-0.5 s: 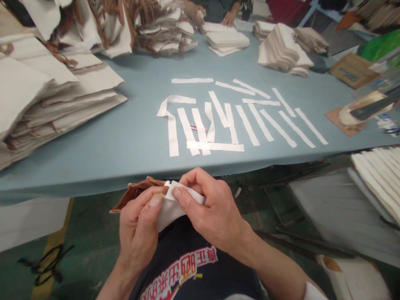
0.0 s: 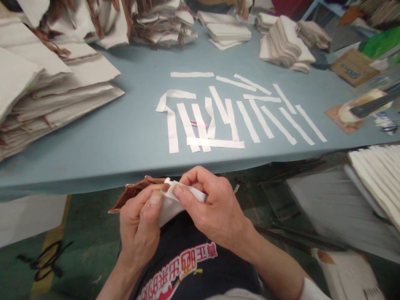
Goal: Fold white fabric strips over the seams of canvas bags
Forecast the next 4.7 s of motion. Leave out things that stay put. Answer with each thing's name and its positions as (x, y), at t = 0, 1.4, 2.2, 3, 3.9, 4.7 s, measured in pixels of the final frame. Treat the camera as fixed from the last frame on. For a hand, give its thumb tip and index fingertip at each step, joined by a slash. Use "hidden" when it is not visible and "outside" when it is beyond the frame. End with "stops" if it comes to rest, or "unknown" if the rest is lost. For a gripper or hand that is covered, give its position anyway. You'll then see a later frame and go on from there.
white canvas bag with brown lining: (166, 203) (167, 199) (167, 198) (164, 198) (168, 215) (164, 221)
left hand: (160, 191)/(175, 191) (166, 199)/(176, 199) (163, 196)/(172, 196) (164, 201)/(173, 199) (149, 198)/(155, 206) (145, 206)/(156, 211)
right hand: (172, 188)/(181, 196) (168, 193)/(177, 191) (166, 193)/(179, 194) (161, 195)/(175, 197) (166, 189)/(164, 190) (150, 214)/(178, 204)

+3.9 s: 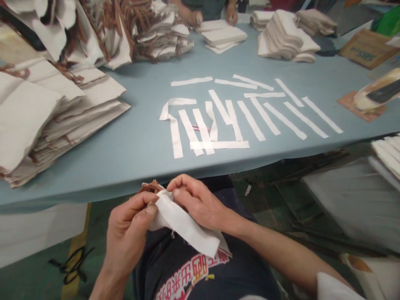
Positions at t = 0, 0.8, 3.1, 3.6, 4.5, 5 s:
white canvas bag with brown lining: (175, 218) (169, 224) (161, 240) (148, 248) (165, 244) (149, 234)
left hand: (157, 203)/(164, 210) (152, 210)/(162, 215) (160, 203)/(140, 219) (133, 217)/(121, 253) unknown
right hand: (172, 194)/(171, 195) (157, 217)/(183, 207) (131, 253)/(166, 234) (133, 252)/(159, 233) (149, 278)/(165, 235) (181, 192)/(171, 187)

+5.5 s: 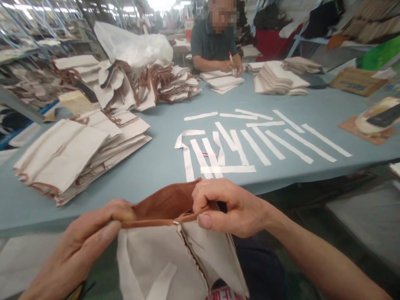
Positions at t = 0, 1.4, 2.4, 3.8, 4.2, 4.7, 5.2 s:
white canvas bag with brown lining: (180, 250) (191, 248) (198, 245) stops
left hand: (120, 216)/(126, 239) (174, 209)/(176, 222) (173, 201)/(171, 201) (178, 214)/(177, 223) (174, 214)/(175, 226) (180, 216)/(176, 228) (178, 213)/(177, 221)
right hand: (193, 224)/(206, 224) (183, 212)/(188, 208) (185, 209)/(190, 210) (181, 213)/(182, 218) (179, 213)/(181, 217) (175, 224)/(185, 218) (182, 212)/(186, 217)

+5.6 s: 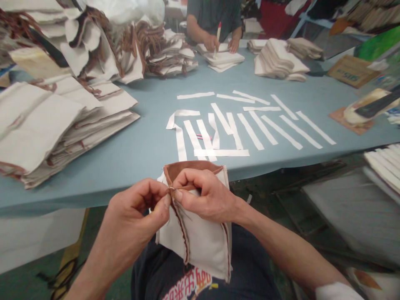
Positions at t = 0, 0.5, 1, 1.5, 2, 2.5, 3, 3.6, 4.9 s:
white canvas bag with brown lining: (194, 225) (194, 227) (193, 230) (191, 234) (205, 233) (207, 230) (206, 228) (197, 232) (187, 217)
left hand: (170, 196)/(169, 204) (171, 205)/(164, 196) (173, 203)/(173, 204) (165, 206)/(169, 215) (175, 207)/(182, 212) (193, 207)/(180, 214) (182, 202)/(179, 215) (171, 206)/(174, 218) (147, 209)/(172, 198)
right hand: (170, 198)/(178, 197) (169, 204)/(179, 202) (177, 207)/(179, 212) (178, 211)/(183, 212) (180, 212)/(190, 202) (188, 208)/(196, 202) (190, 200)/(190, 200) (182, 211)/(178, 201) (173, 198)/(180, 200)

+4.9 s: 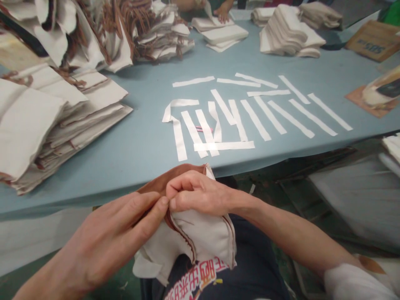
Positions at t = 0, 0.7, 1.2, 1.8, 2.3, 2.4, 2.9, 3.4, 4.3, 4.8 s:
white canvas bag with brown lining: (188, 227) (189, 232) (196, 236) (202, 238) (200, 229) (203, 233) (214, 244) (211, 238) (199, 245) (202, 243)
left hand: (143, 217)/(170, 204) (164, 211)/(159, 223) (173, 224)/(168, 219) (194, 222)/(163, 249) (160, 223)/(149, 249) (156, 218)/(138, 245) (201, 228)/(172, 223) (184, 203)/(178, 217) (151, 221)/(161, 231) (130, 237)/(175, 226)
right hand: (169, 208)/(178, 209) (181, 215)/(184, 223) (180, 226)/(184, 235) (187, 226)/(195, 219) (204, 211)/(222, 189) (201, 213)/(217, 192) (179, 229)/(203, 206) (179, 223)/(201, 201) (164, 233)/(184, 221) (175, 235)/(182, 225)

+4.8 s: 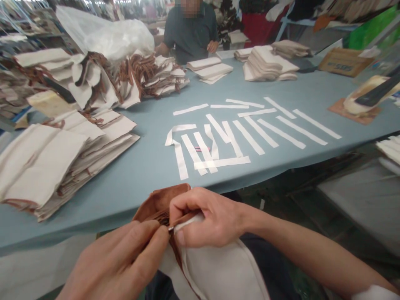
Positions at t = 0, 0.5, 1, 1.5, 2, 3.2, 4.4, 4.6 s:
white canvas bag with brown lining: (200, 252) (210, 252) (205, 251) (200, 247) (182, 256) (184, 268) (187, 263) (188, 264)
right hand: (177, 244)/(182, 235) (183, 232)/(190, 232) (187, 226)/(195, 234) (197, 230)/(202, 229) (184, 242)/(198, 217) (168, 246)/(184, 225) (174, 224)/(185, 223) (177, 226)/(185, 225)

